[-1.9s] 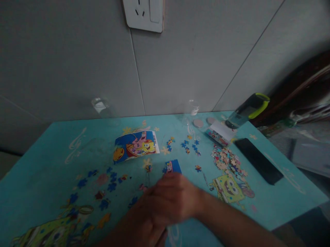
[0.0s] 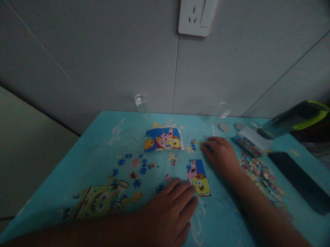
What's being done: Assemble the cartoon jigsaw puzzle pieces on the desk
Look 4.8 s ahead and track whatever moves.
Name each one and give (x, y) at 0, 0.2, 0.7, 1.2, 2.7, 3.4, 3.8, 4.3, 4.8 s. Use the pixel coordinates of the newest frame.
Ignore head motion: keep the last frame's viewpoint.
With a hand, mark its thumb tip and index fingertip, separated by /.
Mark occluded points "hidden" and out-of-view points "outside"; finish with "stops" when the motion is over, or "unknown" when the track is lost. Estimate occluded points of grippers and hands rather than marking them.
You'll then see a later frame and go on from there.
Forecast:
left hand: (195, 227)/(200, 202) (194, 227)/(200, 202) (194, 229)/(200, 203) (194, 228)/(200, 202) outside (120, 155)/(114, 159) (123, 165)/(117, 162) (115, 161)/(119, 159) (121, 162)/(123, 159)

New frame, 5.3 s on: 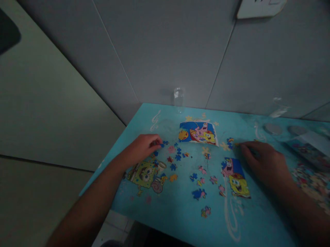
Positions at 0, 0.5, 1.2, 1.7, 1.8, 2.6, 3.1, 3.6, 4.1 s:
blue jigsaw piece: (162, 145) (220, 160) stops
left hand: (161, 146)/(161, 146) (219, 160)/(222, 160) (220, 158)/(223, 159) (219, 158)/(222, 159) (219, 158)/(221, 159) (223, 163)/(223, 162) (224, 162)/(222, 163) (222, 164)/(222, 164) (224, 156)/(223, 157)
right hand: (242, 148)/(240, 146) (240, 147)/(234, 148) stops

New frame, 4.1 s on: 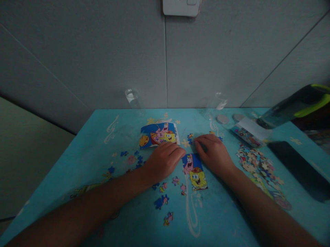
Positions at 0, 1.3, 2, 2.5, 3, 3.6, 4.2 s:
blue jigsaw piece: (184, 158) hidden hidden hidden (194, 163) stops
left hand: (183, 155)/(184, 155) (140, 224)/(147, 210) (136, 225)/(147, 212) unknown
right hand: (197, 143)/(193, 143) (184, 180)/(181, 159) (197, 187)/(191, 166) (197, 189)/(191, 167) (256, 207)/(240, 194) (228, 138)/(217, 135) (214, 147)/(204, 143)

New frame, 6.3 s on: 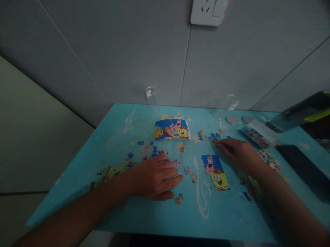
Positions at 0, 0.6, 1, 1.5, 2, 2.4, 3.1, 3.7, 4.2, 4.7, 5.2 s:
pink and red jigsaw piece: (181, 150) (181, 150) (181, 152) (203, 174) (205, 174) (204, 175) (204, 173) (209, 178) stops
left hand: (175, 196)/(183, 179) (176, 150)/(184, 146) (177, 152)/(182, 150) (200, 175)/(202, 174) (202, 176)/(204, 173) (202, 177)/(203, 173) (203, 177)/(202, 173) (209, 183)/(207, 177) (208, 181)/(207, 177) (208, 194)/(211, 183) (208, 193)/(211, 182)
right hand: (219, 146)/(215, 145) (216, 147)/(212, 146) (216, 148)/(211, 148) stops

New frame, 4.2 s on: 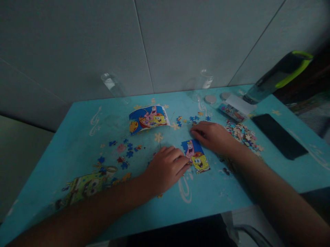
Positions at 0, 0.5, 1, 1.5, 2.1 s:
left hand: (189, 167)/(189, 163) (189, 180)/(192, 168) (189, 178)/(192, 167) (190, 179)/(193, 168) (189, 178)/(189, 172)

